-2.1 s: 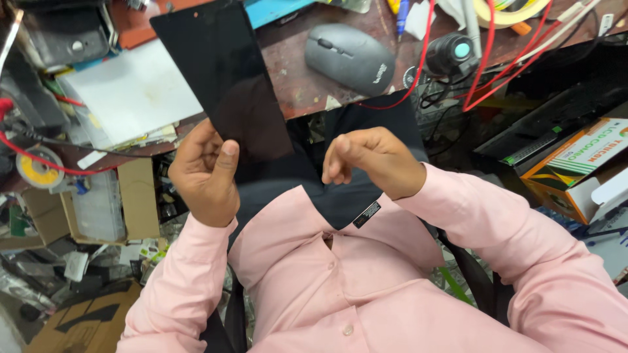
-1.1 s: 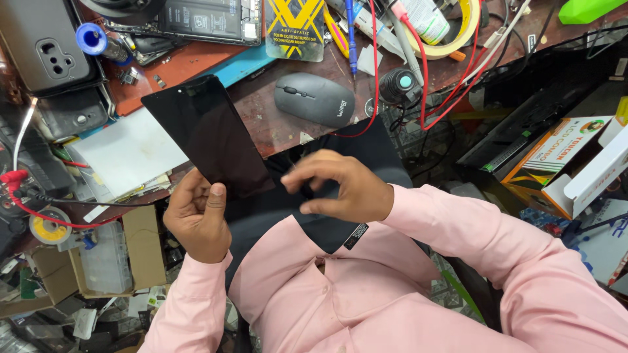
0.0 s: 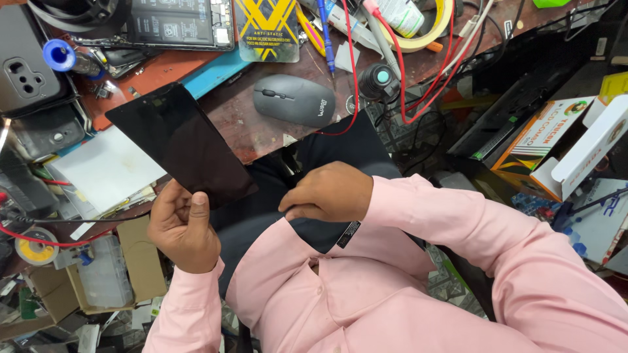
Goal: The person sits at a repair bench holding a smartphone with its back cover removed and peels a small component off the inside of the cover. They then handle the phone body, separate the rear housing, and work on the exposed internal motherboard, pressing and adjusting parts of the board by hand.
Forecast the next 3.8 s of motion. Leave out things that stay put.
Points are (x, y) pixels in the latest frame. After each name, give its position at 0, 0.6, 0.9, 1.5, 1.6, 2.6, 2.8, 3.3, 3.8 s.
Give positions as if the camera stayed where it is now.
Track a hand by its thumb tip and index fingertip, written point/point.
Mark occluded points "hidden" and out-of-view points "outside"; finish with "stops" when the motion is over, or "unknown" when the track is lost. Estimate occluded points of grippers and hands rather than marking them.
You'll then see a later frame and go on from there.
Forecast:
phone display panel with copper back: (182, 145) (180, 147) (180, 149) (258, 184) (254, 179) (304, 174) (304, 174) (326, 171) (254, 160)
left hand: (203, 194)/(186, 175) (200, 195)/(184, 176) (200, 194)/(186, 178) (220, 199)/(227, 200) (220, 202)/(234, 202) (279, 232)/(287, 227) (281, 234)/(290, 225) (267, 198)/(242, 173) (282, 207)/(268, 178)
right hand: (293, 219)/(288, 209) (329, 217)/(330, 210) (337, 243)/(331, 231) (299, 183)/(282, 136) (300, 178)/(279, 134) (339, 150)/(322, 107) (339, 150)/(322, 108) (356, 151)/(345, 91) (324, 194)/(300, 151)

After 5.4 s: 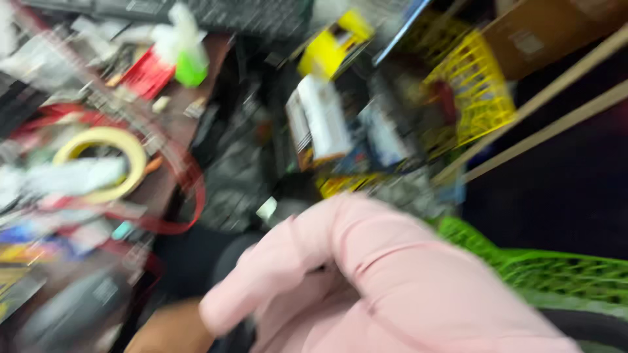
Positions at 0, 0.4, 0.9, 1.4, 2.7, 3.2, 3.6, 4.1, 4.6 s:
phone display panel with copper back: hidden outside (161, 332) (169, 292) (155, 323) outside outside outside (143, 330)
left hand: (169, 321)/(149, 322) outside outside (222, 332)/(173, 313) (196, 344)/(175, 328) outside outside outside outside/(183, 352)

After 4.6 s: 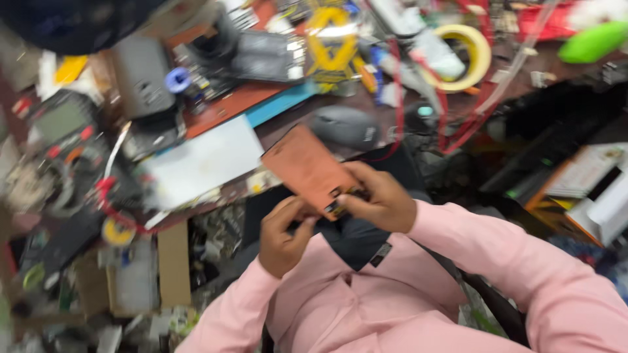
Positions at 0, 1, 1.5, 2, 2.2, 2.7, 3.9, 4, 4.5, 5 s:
phone display panel with copper back: (311, 172) (324, 180) (324, 179) (360, 125) (345, 129) (310, 162) (136, 85) stops
left hand: (305, 221)/(309, 208) (268, 196)/(297, 169) (270, 196)/(293, 170) (292, 201)/(307, 181) (298, 200)/(313, 185) (325, 188)/(328, 177) unknown
right hand: (343, 202)/(334, 175) (379, 186)/(367, 164) (379, 186)/(366, 164) (403, 148)/(404, 127) (388, 158)/(386, 132) (365, 191)/(348, 163) (350, 210)/(332, 202) (345, 210)/(330, 195) (423, 215)/(347, 122) (333, 311)/(289, 210)

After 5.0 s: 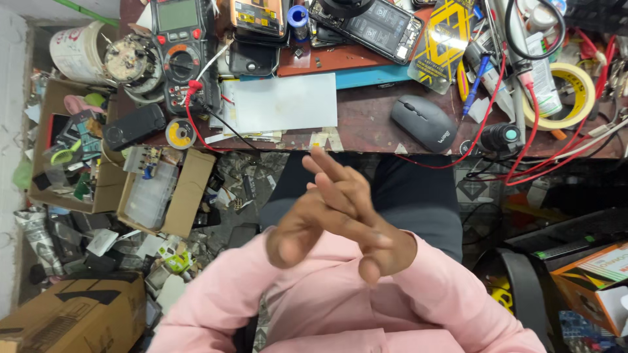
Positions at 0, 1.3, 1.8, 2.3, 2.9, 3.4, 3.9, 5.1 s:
black smartphone with exposed board and yellow wire: hidden outside outside outside (406, 152) (398, 149) (396, 152) (346, 120)
left hand: (330, 269)/(371, 246) (396, 224)/(381, 201) (396, 217)/(375, 207) (392, 218)/(371, 212) (360, 179)/(379, 180) (346, 179)/(367, 177) (349, 179)/(370, 175) (333, 166)/(329, 145)
right hand: (344, 283)/(342, 175) outside outside outside (462, 132)/(454, 123) (455, 128)/(438, 119) (449, 133)/(438, 123) (444, 127)/(456, 113)

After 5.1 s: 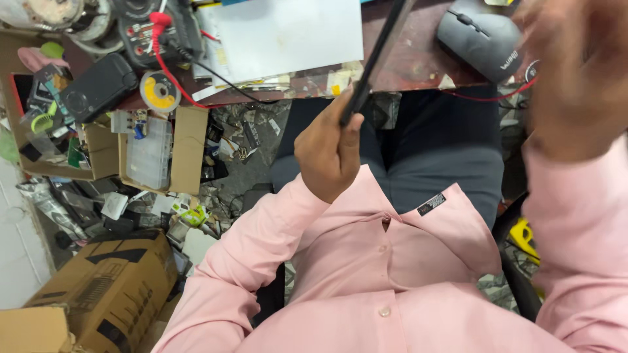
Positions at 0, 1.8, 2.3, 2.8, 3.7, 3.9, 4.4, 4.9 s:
black smartphone with exposed board and yellow wire: (378, 54) hidden outside outside stops
dark grey wireless mouse: (481, 39) (481, 39) (481, 39) (481, 39) (481, 39) (481, 39) (464, 49) outside
left hand: (358, 115)/(351, 89) (421, 133)/(423, 121) (398, 122)/(409, 116) (363, 127)/(376, 125) (373, 126)/(365, 89) (369, 124)/(362, 90) (380, 123)/(373, 90) (376, 155)/(379, 153)

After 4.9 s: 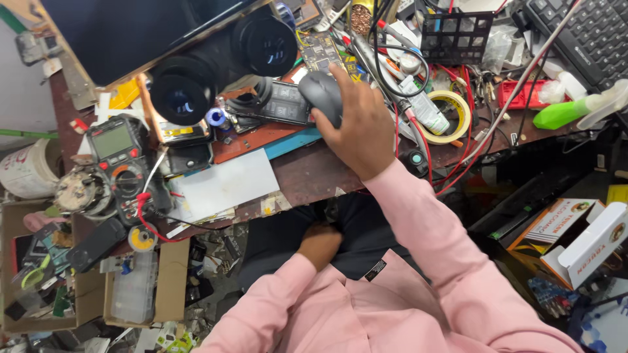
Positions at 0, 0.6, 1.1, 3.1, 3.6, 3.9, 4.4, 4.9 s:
dark grey wireless mouse: (322, 96) (327, 72) stops
backless smartphone with white-labelled interior: hidden hidden hidden hidden hidden hidden (314, 201) (347, 189)
left hand: (334, 241)/(337, 239) (359, 230)/(359, 229) (357, 230)/(357, 230) unknown
right hand: (313, 112)/(332, 63) (320, 133)/(340, 90) (317, 158)/(325, 130) (306, 165)/(306, 139) (304, 165)/(305, 140) (308, 163)/(308, 140) (360, 168)/(327, 158) (362, 204)/(355, 172)

